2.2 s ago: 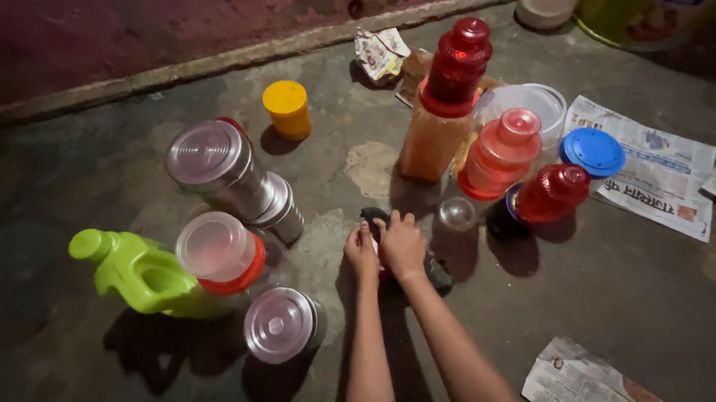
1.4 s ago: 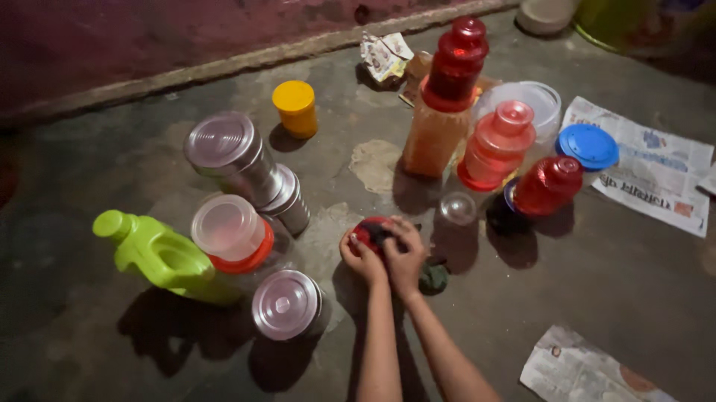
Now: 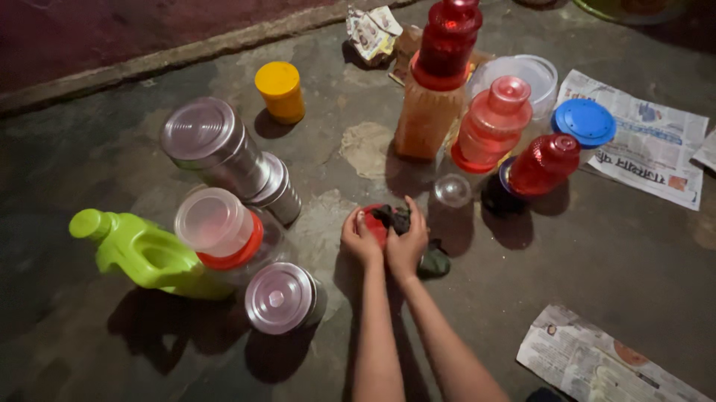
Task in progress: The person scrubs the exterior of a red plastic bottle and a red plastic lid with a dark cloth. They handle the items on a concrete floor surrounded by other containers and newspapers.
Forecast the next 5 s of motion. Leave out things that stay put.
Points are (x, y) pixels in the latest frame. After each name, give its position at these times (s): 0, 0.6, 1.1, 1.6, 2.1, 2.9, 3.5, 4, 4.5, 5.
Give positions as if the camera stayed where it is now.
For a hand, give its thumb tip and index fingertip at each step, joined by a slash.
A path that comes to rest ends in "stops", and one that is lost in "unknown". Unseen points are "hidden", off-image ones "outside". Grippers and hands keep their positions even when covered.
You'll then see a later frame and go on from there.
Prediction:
red plastic jar with lid: (377, 228) (387, 235) (372, 226) (381, 246) (379, 244) (388, 239) (394, 234) (378, 227) (356, 197) (369, 191)
dark cloth: (398, 222) (391, 208) (400, 225) (382, 218) (395, 222) (402, 214) (406, 210) (434, 226) (379, 204) (386, 183)
left hand: (360, 213)/(359, 209) (367, 212)/(365, 205) (354, 221)/(351, 216) (361, 220)/(363, 214) (364, 212)/(367, 209) (379, 207)/(378, 205) (376, 211)/(375, 206) (348, 219)/(350, 212) (328, 209)/(346, 188) (358, 204)/(371, 186)
right hand: (392, 223)/(408, 197) (382, 214)/(403, 200) (394, 223)/(407, 208) (384, 223)/(382, 209) (395, 224)/(398, 202) (391, 220)/(402, 203) (406, 219)/(403, 196) (458, 211)/(439, 199) (389, 211)/(390, 192) (400, 190)/(400, 164)

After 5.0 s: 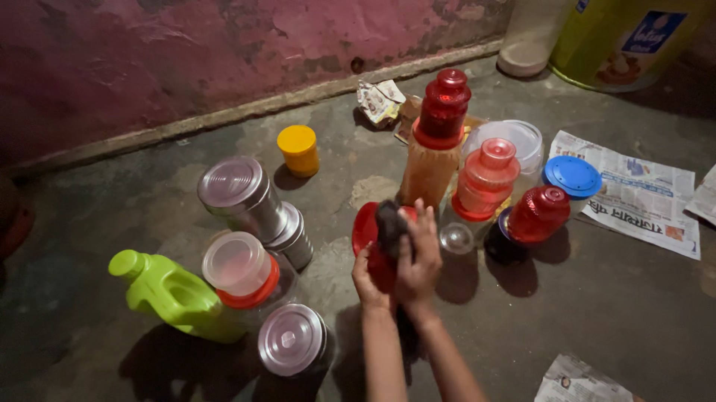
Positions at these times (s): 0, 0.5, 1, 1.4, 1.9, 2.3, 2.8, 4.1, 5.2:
red plastic jar with lid: (375, 237) (378, 261) (369, 261) (346, 268) (374, 266) (368, 262) (375, 260) (362, 243) (359, 256)
dark cloth: (390, 228) (413, 280) (411, 284) (367, 262) (419, 294) (400, 274) (404, 275) (390, 233) (396, 280)
left hand: (365, 249)/(377, 233) (352, 263)/(359, 245) (345, 263)/(355, 241) (333, 269)/(338, 256) (347, 267)/(353, 248) (344, 262)/(351, 247) (351, 245)/(357, 241) (345, 247)/(361, 231) (337, 254)/(349, 241)
right hand: (403, 234)/(403, 211) (401, 228)/(386, 220) (393, 220)/(381, 221) (381, 256)/(365, 232) (394, 231)/(384, 228) (400, 230)/(385, 231) (418, 232)/(408, 228) (387, 251)/(381, 221) (385, 217)/(373, 216)

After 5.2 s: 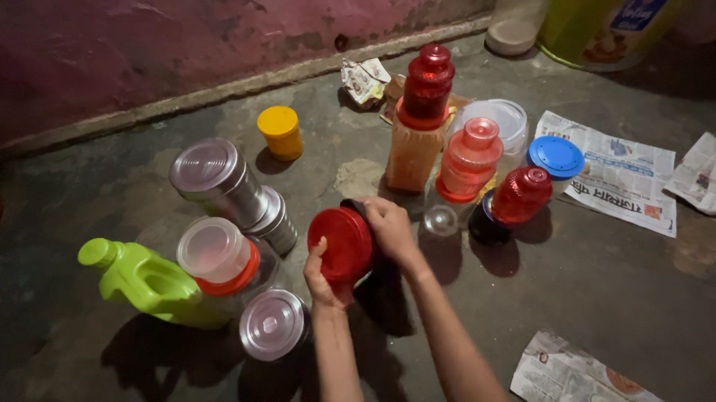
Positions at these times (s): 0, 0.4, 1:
red plastic jar with lid: (343, 245) (352, 255) (348, 230)
dark cloth: (380, 268) (395, 270) (374, 225)
left hand: (321, 244)/(333, 230) (325, 249)/(336, 235) (334, 236)/(347, 222)
right hand: (368, 205)/(356, 204) (369, 207)/(364, 212) (380, 228)/(376, 206)

